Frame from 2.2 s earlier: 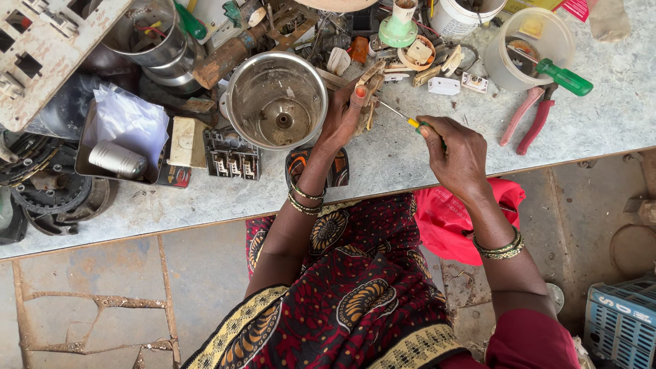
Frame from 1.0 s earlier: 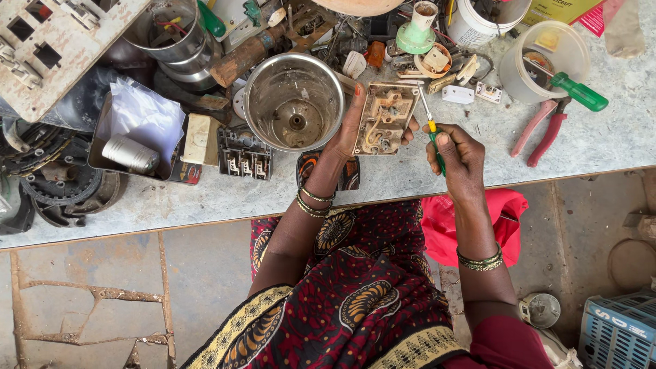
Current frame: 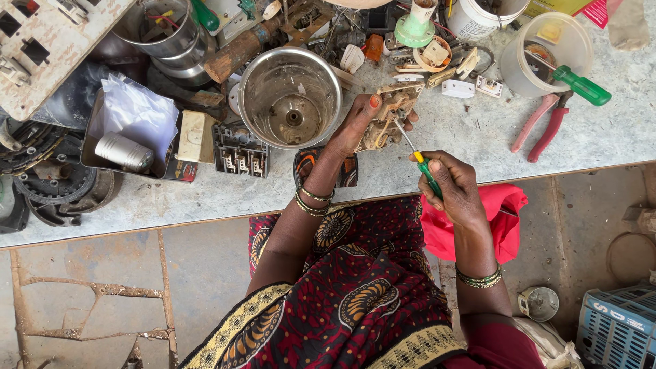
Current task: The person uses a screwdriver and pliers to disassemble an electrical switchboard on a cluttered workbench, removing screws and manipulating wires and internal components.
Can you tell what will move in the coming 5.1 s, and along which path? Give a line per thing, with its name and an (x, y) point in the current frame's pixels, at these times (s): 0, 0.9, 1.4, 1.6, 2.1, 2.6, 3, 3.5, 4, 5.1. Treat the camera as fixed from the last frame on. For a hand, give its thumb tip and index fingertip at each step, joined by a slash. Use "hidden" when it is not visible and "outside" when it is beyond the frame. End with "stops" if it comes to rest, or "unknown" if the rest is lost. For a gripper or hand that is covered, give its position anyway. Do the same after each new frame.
beige electrical switchboard plate: (388, 116) (389, 98) (395, 103) (397, 105) (396, 103) (397, 102) (394, 98) (391, 95) stops
green screwdriver with yellow collar: (418, 157) (420, 158) (432, 155) (440, 152) (441, 152) (446, 147) (439, 145) (443, 138) (441, 135) (435, 135)
left hand: (372, 101)/(408, 101) (394, 122)/(394, 71) (389, 120)/(399, 83) (388, 119)/(402, 94) (389, 118)/(397, 90) (395, 118)/(397, 86) (393, 115)/(394, 81) (393, 110)/(391, 76) (395, 108)/(392, 74) (397, 104)/(392, 71)
right hand: (434, 160)/(415, 159) (440, 160)/(416, 167) (451, 156)/(430, 162) (450, 159)/(440, 152) (444, 165)/(447, 152) (449, 156)/(455, 145) (438, 157)/(447, 150) (450, 147)/(457, 132) (449, 139)/(450, 131) (436, 150)/(441, 139)

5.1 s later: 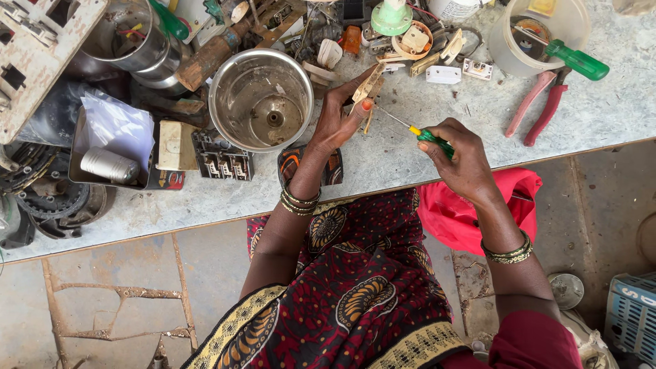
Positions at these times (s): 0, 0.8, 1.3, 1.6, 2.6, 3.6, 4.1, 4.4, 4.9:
beige electrical switchboard plate: (368, 88) (329, 111) (200, 99) (203, 98) (217, 92) (222, 82) (220, 84) (216, 83) (214, 85)
green screwdriver with yellow collar: (415, 130) (408, 157) (296, 122) (297, 118) (307, 116) (309, 110) (308, 107) (307, 107) (314, 74)
left hand: (371, 102)/(371, 69) (354, 177)/(317, 70) (215, 125)/(186, 57) (228, 125)/(186, 54) (257, 122)/(192, 46) (258, 118)/(204, 46) (258, 119)/(201, 47) (257, 116)/(197, 45) (248, 107)/(203, 53)
right hand: (418, 145)/(422, 134) (424, 160)/(414, 158) (305, 129)/(306, 124) (301, 130)/(306, 112) (314, 126)/(322, 130) (315, 128)/(325, 118) (313, 118)/(319, 104) (311, 125)/(315, 113) (301, 77)/(308, 71)

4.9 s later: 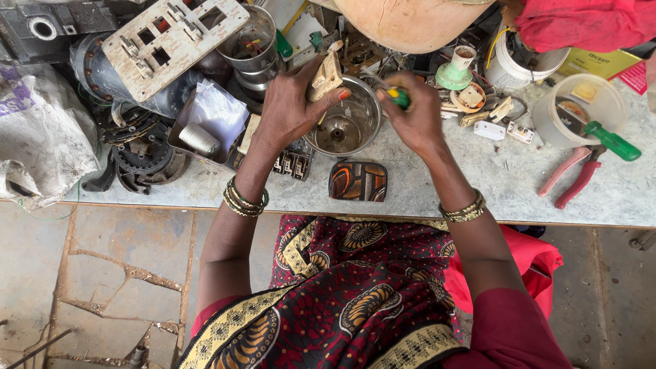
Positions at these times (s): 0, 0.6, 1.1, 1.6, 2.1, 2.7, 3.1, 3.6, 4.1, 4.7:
beige electrical switchboard plate: (327, 76) (380, 116) (410, 130) (410, 131) (418, 124) (369, 119) (350, 104) (340, 99) (313, 104) (320, 96)
green screwdriver with yellow collar: (393, 93) (462, 136) (461, 166) (458, 168) (464, 168) (426, 157) (409, 139) (399, 128) (374, 125) (376, 121)
left hand: (350, 95)/(324, 55) (349, 70)/(411, 91) (398, 102)/(429, 118) (403, 108)/(426, 125) (424, 131)/(416, 111) (378, 113)/(355, 136) (358, 109)/(355, 97) (360, 109)/(344, 73) (321, 82)/(310, 115) (340, 94)/(326, 90)
right hand: (382, 94)/(388, 90) (475, 150)/(470, 129) (476, 177)/(468, 160) (479, 175)/(460, 165) (482, 171)/(467, 164) (435, 170)/(430, 143) (410, 153)/(410, 131) (409, 137)/(406, 144) (382, 133)/(391, 117) (381, 134)/(379, 123)

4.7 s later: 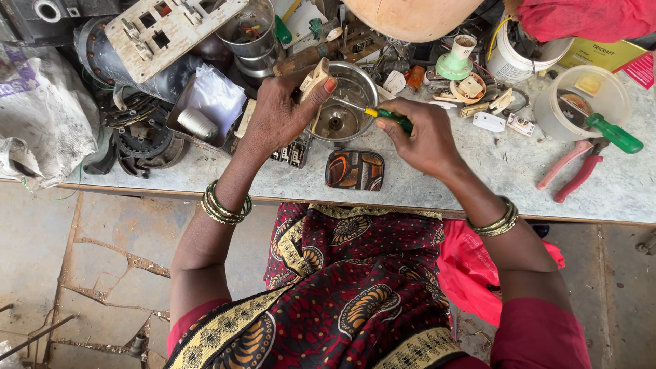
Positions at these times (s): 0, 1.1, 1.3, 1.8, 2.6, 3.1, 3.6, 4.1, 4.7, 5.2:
left hand: (332, 85)/(321, 82) (323, 74)/(314, 95) (324, 75)/(312, 100) (324, 69)/(314, 90) (333, 77)/(322, 64) (328, 78)/(320, 67) (332, 78)/(323, 67) (332, 79)/(321, 72) (330, 80)/(320, 68) (333, 78)/(322, 62)

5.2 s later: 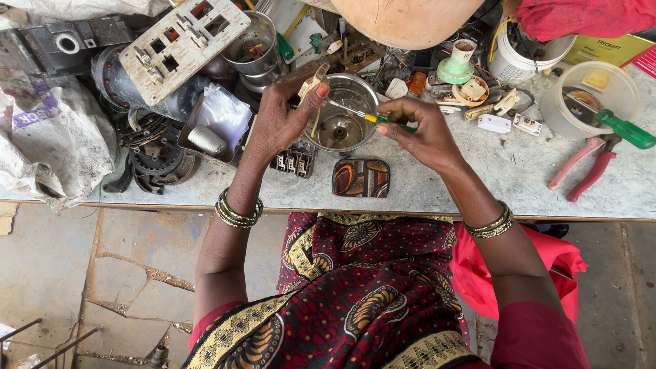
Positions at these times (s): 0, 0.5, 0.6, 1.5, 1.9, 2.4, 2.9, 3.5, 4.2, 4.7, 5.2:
beige electrical switchboard plate: (313, 90) (314, 89) (313, 89) (321, 92) (320, 90) (321, 87) (312, 102) (298, 92) (324, 96) (333, 103) (338, 108)
green screwdriver with yellow collar: (371, 118) (372, 119) (373, 115) (351, 84) (347, 82) (353, 75) (345, 103) (375, 74) (412, 131) (413, 148) (393, 147)
left hand: (328, 88)/(318, 73) (330, 88)/(321, 77) (325, 91)/(317, 78) (332, 87)/(321, 109) (333, 88)/(326, 99) (334, 83)/(330, 85) (315, 76)/(326, 77) (254, 52)/(320, 66) (282, 49)/(352, 71) (292, 65)/(365, 76) (307, 82)/(364, 83)
right hand: (376, 128)/(382, 115) (380, 123)/(378, 124) (380, 122)/(382, 114) (343, 103)/(345, 99) (340, 102)/(341, 108) (337, 103)/(342, 101) (342, 106)/(343, 103) (373, 90)/(367, 92) (423, 138)/(414, 131) (424, 157)/(416, 148) (407, 156)/(397, 146)

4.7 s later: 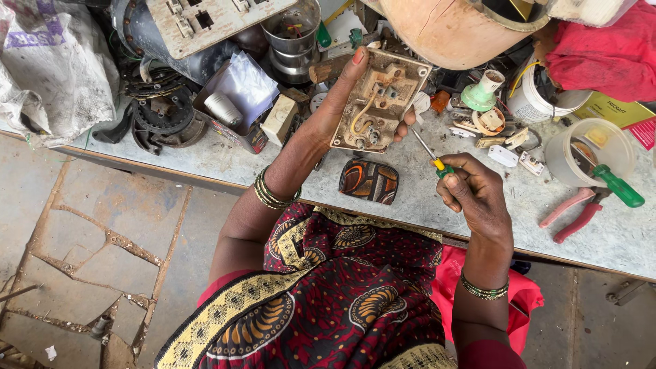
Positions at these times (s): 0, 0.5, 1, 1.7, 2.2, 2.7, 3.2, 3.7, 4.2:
beige electrical switchboard plate: (380, 101) (388, 109) (394, 111) (389, 111) (382, 105) (387, 105) (368, 106) (374, 87) (374, 92)
green screwdriver with yellow collar: (439, 164) (424, 158) (423, 162) (416, 162) (412, 150) (412, 159) (408, 140) (402, 129) (417, 133)
left hand: (354, 54)/(415, 82) (371, 75)/(414, 90) (382, 94)/(403, 107) (393, 126)/(391, 86) (394, 124)/(386, 74) (393, 129)/(391, 72) (372, 86)/(361, 118) (393, 93)/(378, 65) (400, 112)/(365, 74)
right hand: (450, 174)/(440, 164) (439, 170)/(426, 159) (441, 168)/(413, 165) (425, 174)/(412, 162) (413, 160)/(416, 139) (421, 163)/(405, 176) (415, 146)/(419, 131) (409, 137)/(405, 138) (425, 145)/(432, 136)

